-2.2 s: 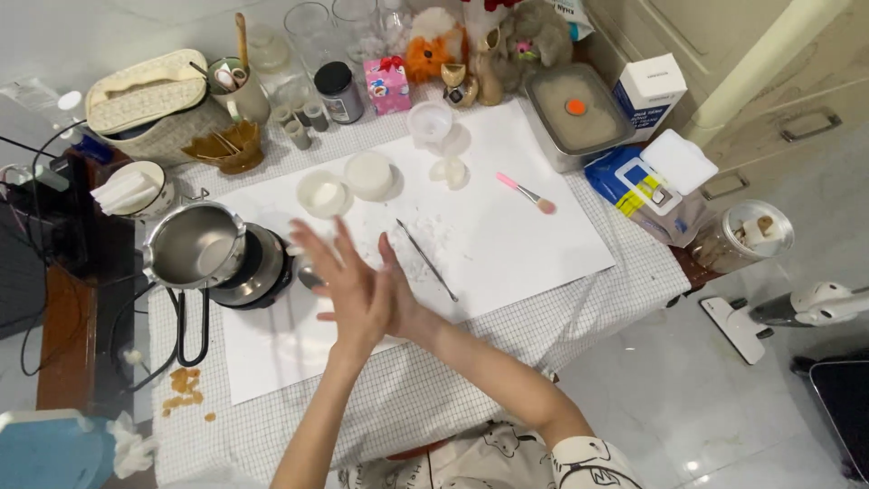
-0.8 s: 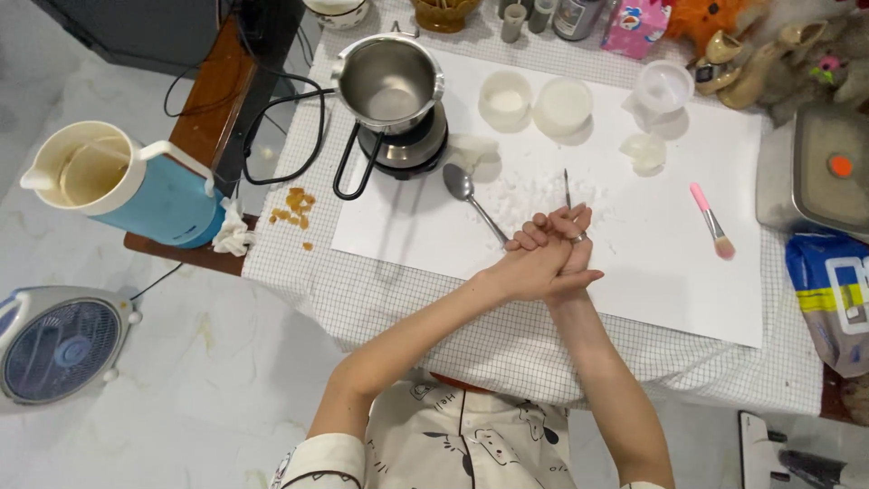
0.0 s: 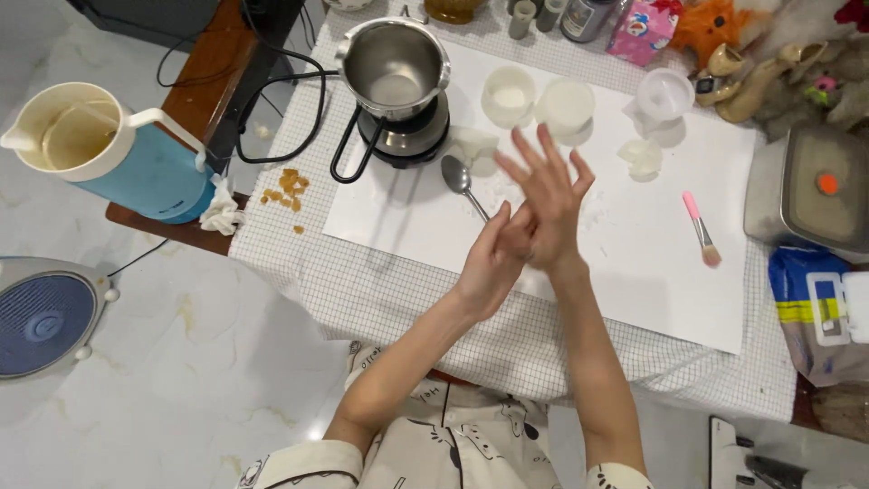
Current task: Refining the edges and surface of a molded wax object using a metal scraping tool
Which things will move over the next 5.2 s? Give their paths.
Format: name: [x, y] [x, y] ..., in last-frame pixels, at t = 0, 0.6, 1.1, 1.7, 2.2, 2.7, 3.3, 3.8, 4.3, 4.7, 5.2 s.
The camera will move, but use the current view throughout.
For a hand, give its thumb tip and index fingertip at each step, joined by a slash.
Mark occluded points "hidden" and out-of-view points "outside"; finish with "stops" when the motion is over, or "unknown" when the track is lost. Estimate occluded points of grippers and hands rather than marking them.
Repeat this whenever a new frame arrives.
round white fluted wax piece: [472, 141] [472, 141] [472, 141] [472, 141] [472, 141] [472, 141] [472, 141] [472, 141] [472, 141] [483, 142] [497, 144]
thin metal scraping tool: [569, 225] [569, 225] [569, 225] [569, 225] [569, 225] [569, 225] [569, 225] [569, 225] [569, 225] [569, 234] [593, 195]
left hand: [511, 199]/[553, 191] [489, 254]/[495, 223] [306, 187]/[282, 178] [289, 181]/[280, 174] [278, 178]/[280, 177] [270, 174]/[271, 171] [569, 311]/[581, 321] unknown
right hand: [508, 231]/[499, 159] [720, 268]/[674, 252] [710, 306]/[704, 317] [680, 282]/[669, 290] [651, 253]/[643, 265] [644, 244]/[640, 255] [609, 206]/[588, 224] [617, 174]/[598, 191] [593, 160]/[597, 172] [568, 180]/[574, 183] [591, 169]/[603, 175]

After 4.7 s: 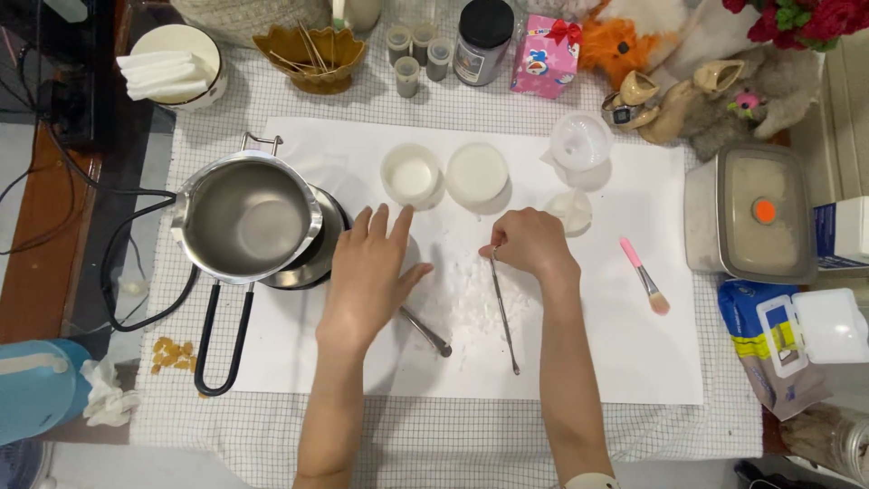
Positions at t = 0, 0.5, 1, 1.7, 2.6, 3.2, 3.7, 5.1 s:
round white fluted wax piece: [389, 239] [402, 235] [462, 245] [479, 294] [464, 272] [495, 295] [531, 250] [492, 244]
thin metal scraping tool: [504, 311] [511, 305] [582, 289] [694, 264] [658, 317] [595, 326] [624, 317] [629, 358]
left hand: [425, 268]/[408, 211] [390, 248]/[391, 243] [411, 252]/[439, 239] [520, 371]/[475, 197] [378, 269]/[504, 226] [479, 228]/[513, 288] [521, 258]/[535, 194] [522, 313]/[485, 184]
right hand: [491, 252]/[498, 254] [501, 284]/[515, 288] [597, 197]/[581, 210] [721, 226]/[765, 176] [607, 230]/[587, 239] [512, 250]/[517, 250] [568, 221]/[578, 226] [565, 336]/[554, 306]

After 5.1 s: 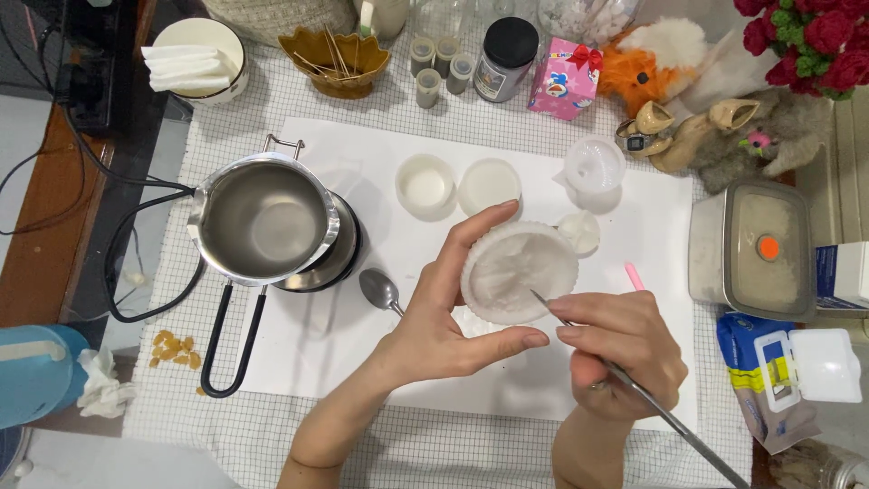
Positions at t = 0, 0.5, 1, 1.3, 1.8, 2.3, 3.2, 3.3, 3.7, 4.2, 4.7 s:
thin metal scraping tool: [641, 391] [612, 394] [606, 396] [603, 395] [583, 394] [664, 390] [579, 401] [572, 401] [601, 397] [613, 400] [588, 401]
left hand: [542, 342]/[511, 209] [539, 341]/[517, 218] [540, 337]/[523, 224] [537, 337]/[523, 226] [535, 328]/[526, 228] [517, 281]/[516, 210] [497, 299]/[512, 230] [492, 301]/[510, 233] [507, 305]/[533, 244] [509, 283]/[520, 224] [498, 299]/[527, 232]
right hand: [583, 367]/[571, 334] [548, 370]/[557, 346] [543, 370]/[558, 345] [541, 369]/[553, 342] [536, 373]/[551, 353] [597, 363]/[593, 336] [529, 371]/[540, 343] [534, 362]/[540, 347] [539, 354]/[555, 340] [556, 364]/[567, 340] [536, 369]/[544, 344]

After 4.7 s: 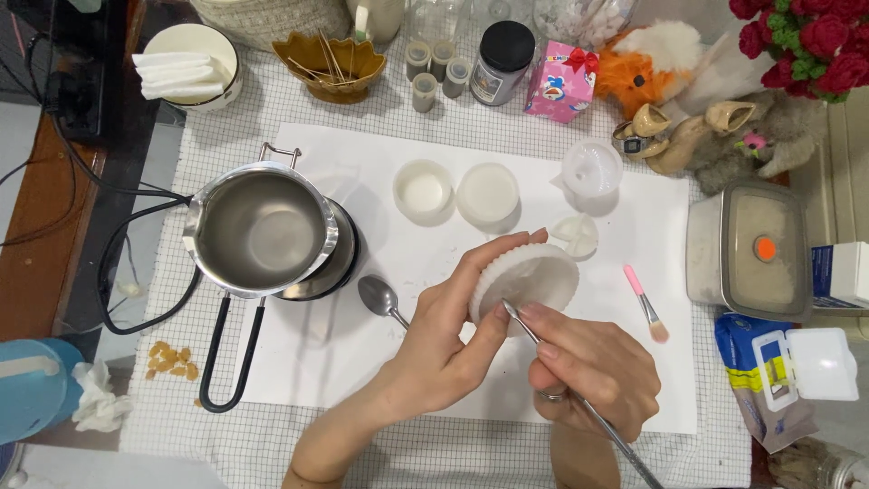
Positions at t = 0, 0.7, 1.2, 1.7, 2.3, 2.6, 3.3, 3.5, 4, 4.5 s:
thin metal scraping tool: [592, 409] [585, 413] [619, 409] [596, 418] [576, 422] [590, 416] [612, 403] [590, 404] [573, 407] [574, 412]
left hand: [500, 306]/[528, 238] [512, 314]/[528, 250] [521, 299]/[548, 246] [507, 308]/[539, 246] [511, 316]/[528, 242] [521, 312]/[537, 247] [508, 280]/[516, 240] [509, 288]/[526, 238] [506, 292]/[527, 240] [504, 296]/[523, 240]
right hand: [539, 377]/[546, 350] [528, 383]/[541, 347] [559, 362]/[557, 340] [540, 380]/[544, 354] [530, 374]/[539, 365] [530, 367]/[539, 343] [556, 369]/[568, 351] [540, 371]/[550, 346] [538, 383]/[548, 361] [536, 385]/[547, 364]

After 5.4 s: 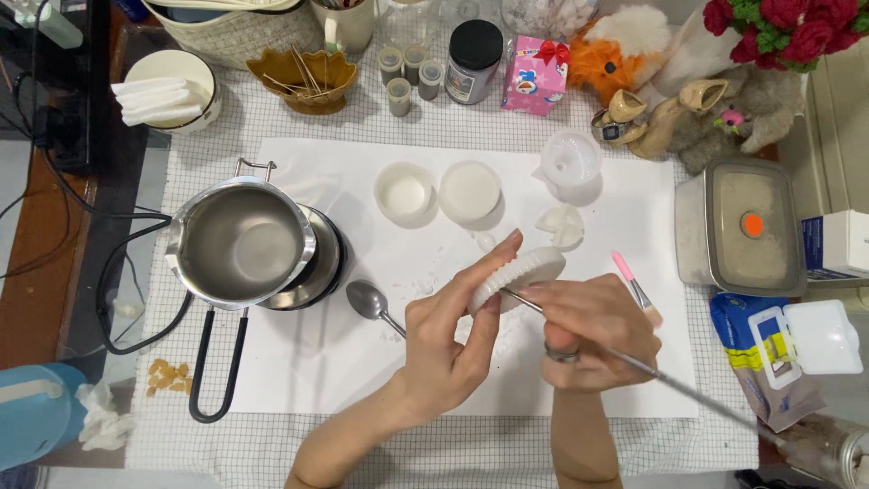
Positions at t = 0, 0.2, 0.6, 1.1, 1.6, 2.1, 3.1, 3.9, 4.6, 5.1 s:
round white fluted wax piece: [517, 278] [529, 287] [500, 265] [499, 274] [501, 273] [499, 269] [489, 271] [488, 275] [492, 278] [499, 276]
thin metal scraping tool: [646, 368] [669, 339] [566, 390] [555, 386] [550, 387] [553, 394] [582, 381] [565, 388] stops
left hand: [491, 295]/[507, 251] [501, 293]/[523, 255] [471, 269]/[482, 231] [471, 286]/[484, 235] [469, 285]/[486, 235] [469, 289]/[476, 239] [452, 266]/[449, 258] [479, 284]/[480, 226] [483, 289]/[480, 239] [491, 291]/[483, 246]
right hand: [558, 331]/[548, 308] [577, 311]/[570, 298] [509, 347]/[519, 329] [511, 360]/[508, 327] [511, 360]/[510, 333] [513, 356]/[508, 334] [534, 349]/[534, 322] [525, 374]/[528, 336] [519, 380]/[527, 341] [515, 347]/[522, 327]

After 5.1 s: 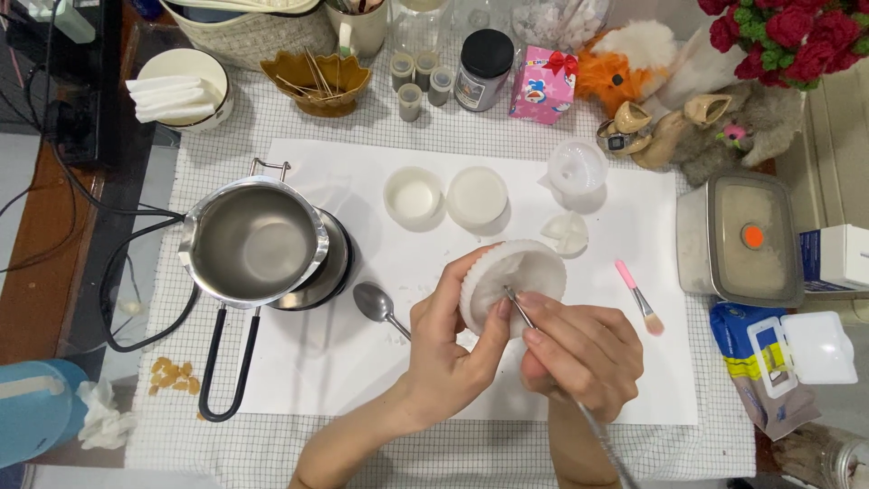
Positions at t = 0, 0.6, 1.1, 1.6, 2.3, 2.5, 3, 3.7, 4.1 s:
round white fluted wax piece: [513, 287] [503, 282] [500, 288] [500, 292] [513, 290] [501, 285] [504, 297] [515, 311] [494, 283]
thin metal scraping tool: [578, 401] [607, 402] [583, 403] [570, 406] [654, 347] [617, 403] [590, 415] [646, 370] [604, 415]
left hand: [505, 301]/[497, 256] [495, 292]/[491, 241] [498, 298]/[493, 244] [498, 300]/[494, 249] [507, 305]/[516, 252] [492, 293]/[496, 245] [497, 308]/[498, 256] [507, 326]/[511, 271] [485, 291]/[482, 243]
right hand: [530, 358]/[536, 338] [557, 370]/[550, 340] [533, 377]/[539, 346] [525, 376]/[526, 350] [590, 323]/[566, 315] [564, 372]/[555, 343] [540, 394]/[547, 363] [564, 362]/[567, 333] [558, 382]/[549, 359]

